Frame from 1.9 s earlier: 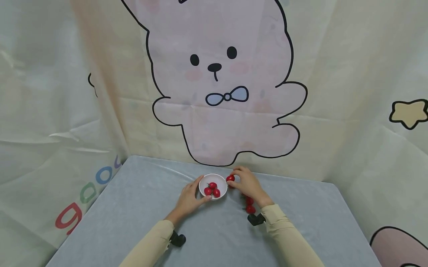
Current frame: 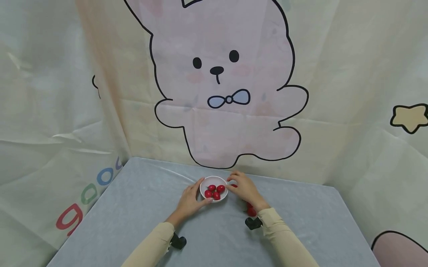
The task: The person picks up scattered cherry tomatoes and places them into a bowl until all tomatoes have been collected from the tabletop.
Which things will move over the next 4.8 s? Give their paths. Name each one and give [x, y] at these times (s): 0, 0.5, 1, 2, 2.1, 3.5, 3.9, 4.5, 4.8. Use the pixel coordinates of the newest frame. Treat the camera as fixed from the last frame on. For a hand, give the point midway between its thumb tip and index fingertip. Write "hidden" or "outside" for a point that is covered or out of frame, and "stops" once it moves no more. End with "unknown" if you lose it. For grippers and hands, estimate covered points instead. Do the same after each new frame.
red cherry tomato: [251, 187] [251, 187] [251, 187] [251, 187] [251, 187] [250, 185] [248, 184] [241, 182] [238, 182]
right hand: [229, 185] [236, 187] [247, 189] [253, 189] [253, 190] [252, 187] [250, 186] [243, 184] [239, 184]

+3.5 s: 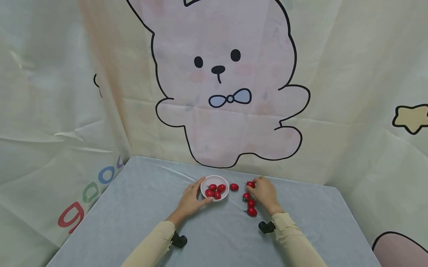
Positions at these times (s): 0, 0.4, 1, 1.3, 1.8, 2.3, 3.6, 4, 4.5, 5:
red cherry tomato: [251, 185] [249, 183] [242, 182] [238, 181] [233, 182] [229, 183] [221, 184] [220, 184] [217, 185] [216, 186]
right hand: [253, 187] [251, 186] [243, 183] [239, 184] [234, 185] [229, 186] [222, 187] [221, 186] [217, 187] [215, 187]

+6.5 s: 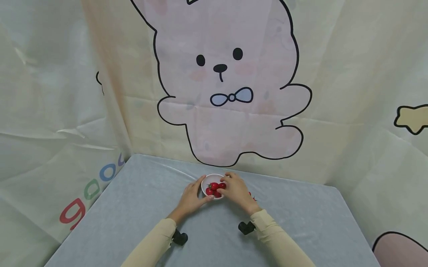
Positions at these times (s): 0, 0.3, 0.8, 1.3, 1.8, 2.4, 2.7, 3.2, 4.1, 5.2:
right hand: [222, 187] [225, 187] [230, 186] [240, 186] [248, 189] [251, 195] [250, 196] stops

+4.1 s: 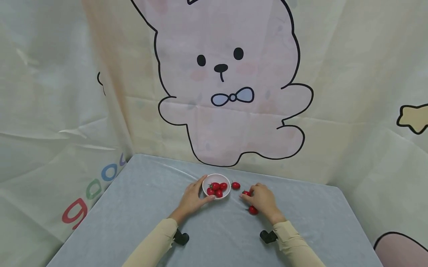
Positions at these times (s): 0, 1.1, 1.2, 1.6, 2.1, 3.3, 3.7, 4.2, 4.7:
red cherry tomato: [247, 194] [246, 193] [246, 192] [244, 188] [241, 185] [231, 184] [229, 185] [224, 191] [224, 191]
right hand: [248, 198] [247, 196] [247, 195] [246, 191] [242, 188] [233, 187] stops

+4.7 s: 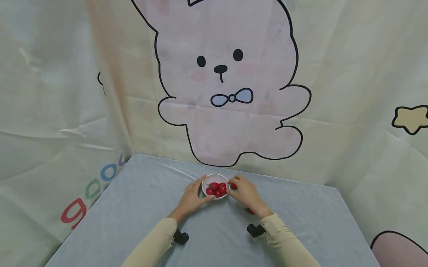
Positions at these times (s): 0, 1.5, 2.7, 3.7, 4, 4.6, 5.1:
red cherry tomato: hidden hidden [256, 202] [253, 198] [250, 196] [242, 192] [237, 189]
right hand: [231, 188] [250, 198] [259, 205] [255, 203] [251, 201] [244, 196] [239, 194]

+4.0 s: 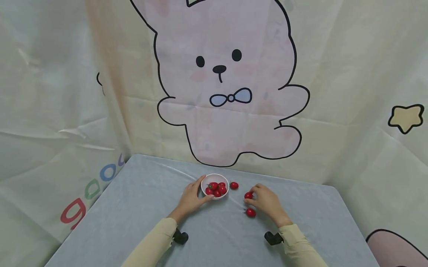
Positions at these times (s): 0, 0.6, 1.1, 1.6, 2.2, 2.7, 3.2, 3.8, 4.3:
red cherry tomato: [249, 196] [242, 192] [236, 189] [229, 188] [223, 187] [220, 187] stops
right hand: [251, 201] [244, 196] [239, 194] [230, 193] [223, 192] [221, 192] stops

